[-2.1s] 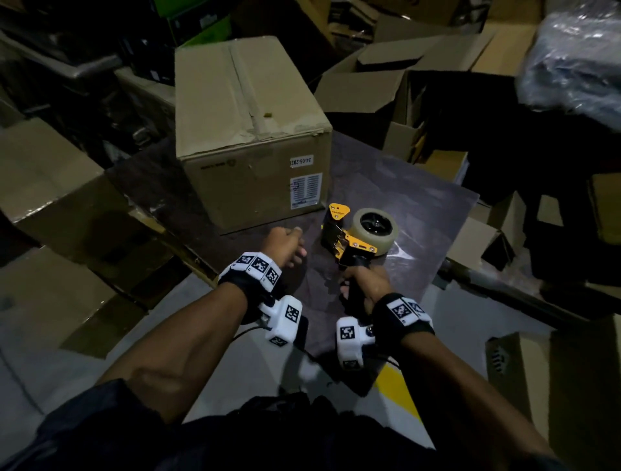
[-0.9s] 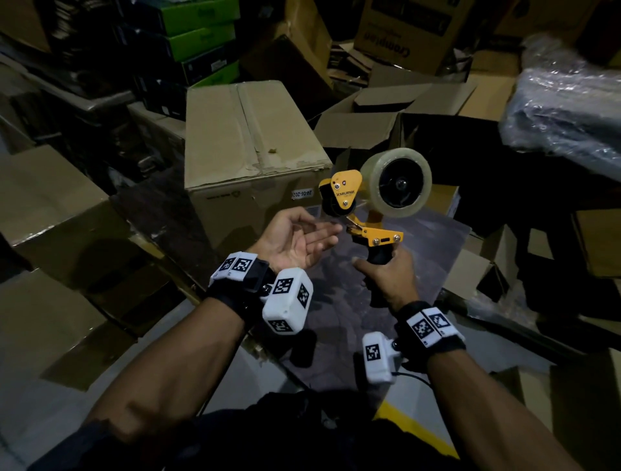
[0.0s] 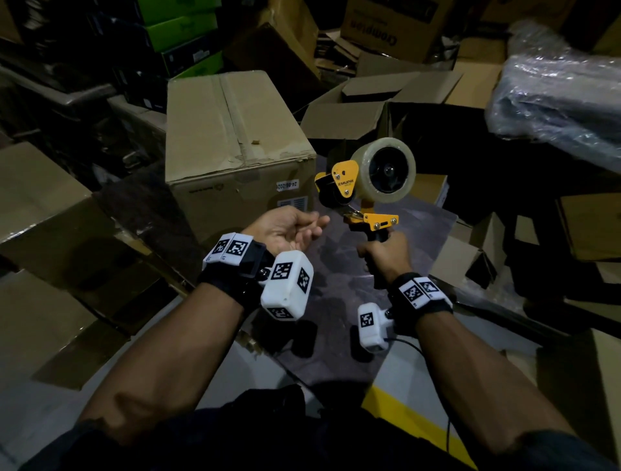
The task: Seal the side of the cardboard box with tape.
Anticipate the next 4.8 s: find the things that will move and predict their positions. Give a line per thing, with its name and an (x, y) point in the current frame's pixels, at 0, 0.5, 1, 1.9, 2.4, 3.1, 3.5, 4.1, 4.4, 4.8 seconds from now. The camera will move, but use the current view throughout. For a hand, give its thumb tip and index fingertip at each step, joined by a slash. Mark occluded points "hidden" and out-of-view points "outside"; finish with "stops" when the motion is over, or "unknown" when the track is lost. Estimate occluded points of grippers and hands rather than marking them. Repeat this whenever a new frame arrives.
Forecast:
yellow tape dispenser: (369, 192) (365, 185) (276, 135) (240, 131) (245, 138) (244, 138) (237, 141) (207, 138) (257, 124) (297, 124)
left hand: (314, 218)/(322, 223) (263, 224)/(266, 230) (164, 188)/(168, 194) (160, 184)/(166, 198) (168, 194)/(165, 189) (183, 197)/(176, 187) (174, 169)/(178, 174) (153, 174)/(169, 181) (150, 172)/(162, 177) (150, 172)/(161, 178)
right hand: (362, 253)/(367, 247) (362, 232)/(368, 232) (291, 180)/(302, 175) (263, 173)/(275, 164) (267, 182)/(274, 172) (263, 182)/(273, 176) (264, 184)/(268, 169) (250, 172)/(253, 164) (290, 158)/(298, 154) (328, 159)/(331, 157)

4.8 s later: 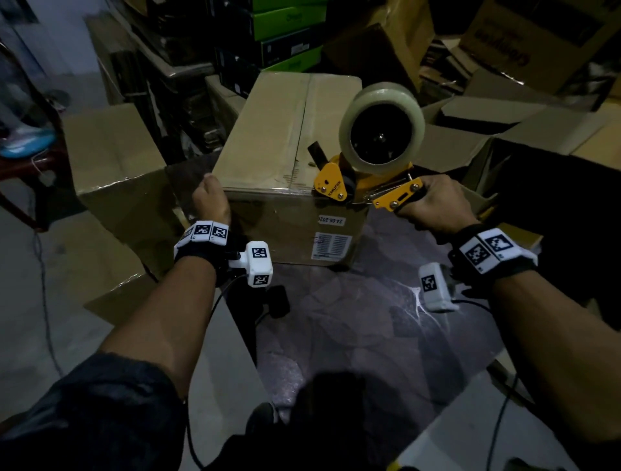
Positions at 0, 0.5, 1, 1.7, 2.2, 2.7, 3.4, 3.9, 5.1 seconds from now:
yellow tape dispenser: (373, 158) (419, 159) (432, 149) (427, 172) (440, 185) (426, 196) (409, 271) (407, 279) (395, 295)
left hand: (206, 174)/(218, 179) (206, 173)/(214, 179) (206, 173)/(217, 180) (205, 174)/(216, 179) (205, 173)/(214, 179) (204, 173)/(216, 179) (199, 171)/(207, 173) (213, 185)/(210, 172) (282, 192)/(282, 169)
right hand: (397, 207)/(402, 205) (434, 209)/(442, 211) (433, 197)/(444, 198) (425, 215)/(433, 219) (443, 230)/(452, 237) (425, 237)/(434, 242) (407, 313)/(409, 316) (397, 312)/(413, 318) (308, 193)/(325, 172)

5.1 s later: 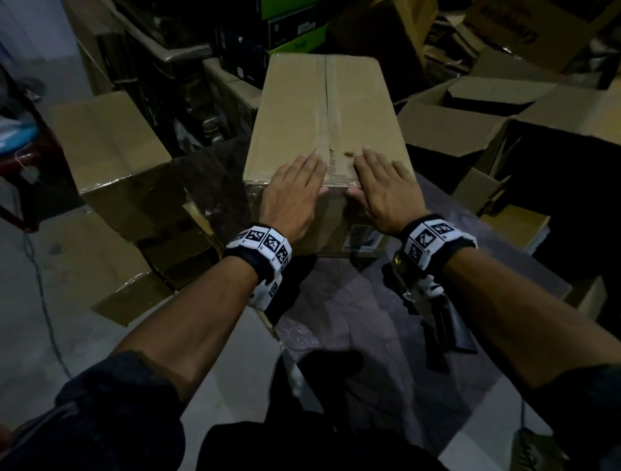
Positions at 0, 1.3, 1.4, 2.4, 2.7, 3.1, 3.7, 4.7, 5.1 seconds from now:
cardboard box with barcode label: (327, 155) (327, 152) (325, 153) (331, 179) (324, 176) (314, 164) (329, 164) (323, 170) (333, 172)
left hand: (320, 186)/(316, 161) (258, 174)/(245, 152) (257, 173)/(242, 155) (257, 190)/(248, 209) (267, 161)/(257, 169) (280, 142)/(283, 124) (271, 139)/(281, 127) (278, 145)/(274, 129) (300, 135)/(278, 128)
right hand: (348, 186)/(359, 161) (405, 183)/(394, 164) (406, 184)/(395, 165) (369, 175)/(362, 183) (341, 175)/(330, 195) (339, 160)/(328, 170) (338, 109)/(325, 125) (388, 140)/(387, 147) (372, 129)/(381, 138)

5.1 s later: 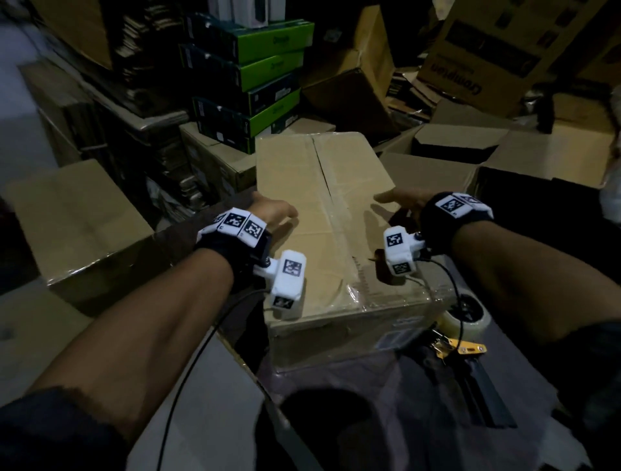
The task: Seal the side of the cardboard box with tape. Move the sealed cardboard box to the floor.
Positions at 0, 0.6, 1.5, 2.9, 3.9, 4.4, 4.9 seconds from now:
cardboard box with barcode label: (340, 248) (288, 256) (54, 418) (56, 323) (51, 313) (57, 322) (57, 322)
left hand: (303, 215)/(275, 203) (235, 265)/(219, 258) outside outside outside outside outside
right hand: (376, 205)/(387, 213) (324, 246)/(335, 238) outside/(47, 378) (15, 314)/(37, 281) (10, 331)/(29, 315) outside/(81, 438) outside

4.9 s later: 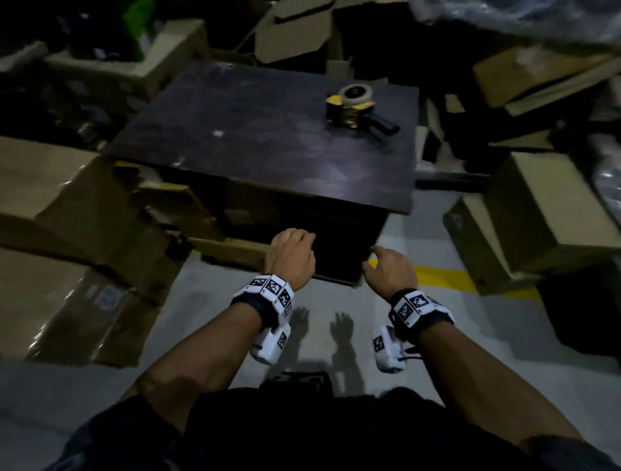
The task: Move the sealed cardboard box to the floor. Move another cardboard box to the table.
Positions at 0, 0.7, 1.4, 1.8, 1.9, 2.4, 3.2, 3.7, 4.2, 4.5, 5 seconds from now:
plain long cardboard box: (553, 214) (553, 214) (553, 214) (557, 213) (550, 215) (534, 214) (593, 160) (587, 99) (390, 80) (309, 84) (268, 94)
left hand: (311, 252)/(311, 237) (565, 208)/(565, 201) (580, 166)/(562, 162) (556, 199)/(529, 200) (553, 201)/(527, 205) (520, 207)/(509, 212) (590, 156)/(559, 159) (574, 78)/(547, 85) (362, 49)/(346, 70) (268, 45)/(245, 61) (216, 47)/(197, 52)
right hand: (364, 263)/(372, 251) outside outside (585, 181)/(593, 175) (576, 185)/(584, 177) (561, 186)/(575, 170) outside outside (407, 21)/outside (315, 23)/(325, 2) (278, 30)/(285, 30)

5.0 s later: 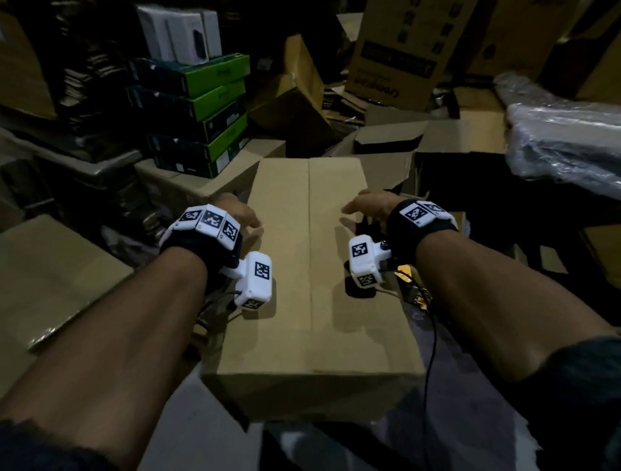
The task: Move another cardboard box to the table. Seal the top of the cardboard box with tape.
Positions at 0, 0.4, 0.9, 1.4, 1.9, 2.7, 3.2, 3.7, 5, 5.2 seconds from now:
yellow tape dispenser: (411, 286) (411, 286) (411, 286) (411, 286) (437, 276) (444, 250) (475, 168) (367, 137) (374, 136) (376, 135)
plain long cardboard box: (310, 277) (324, 280) (330, 263) (332, 258) (330, 265) (331, 260) (349, 263) (373, 276) stops
left hand: (260, 224)/(240, 222) (266, 226)/(261, 204) (275, 216)/(273, 197) (294, 206)/(280, 202) (319, 214)/(319, 199) (295, 229)/(298, 210) (311, 233)/(312, 217) (311, 197)/(319, 213) (338, 178)/(345, 184) (333, 181)/(340, 186)
right hand: (339, 211)/(350, 204) (352, 233)/(365, 225) (345, 216)/(361, 204) (395, 201)/(397, 202) (442, 297)/(452, 293) (447, 277)/(452, 283) (491, 215)/(489, 212) (381, 194)/(388, 190) (392, 191)/(397, 187) (390, 188)/(396, 184)

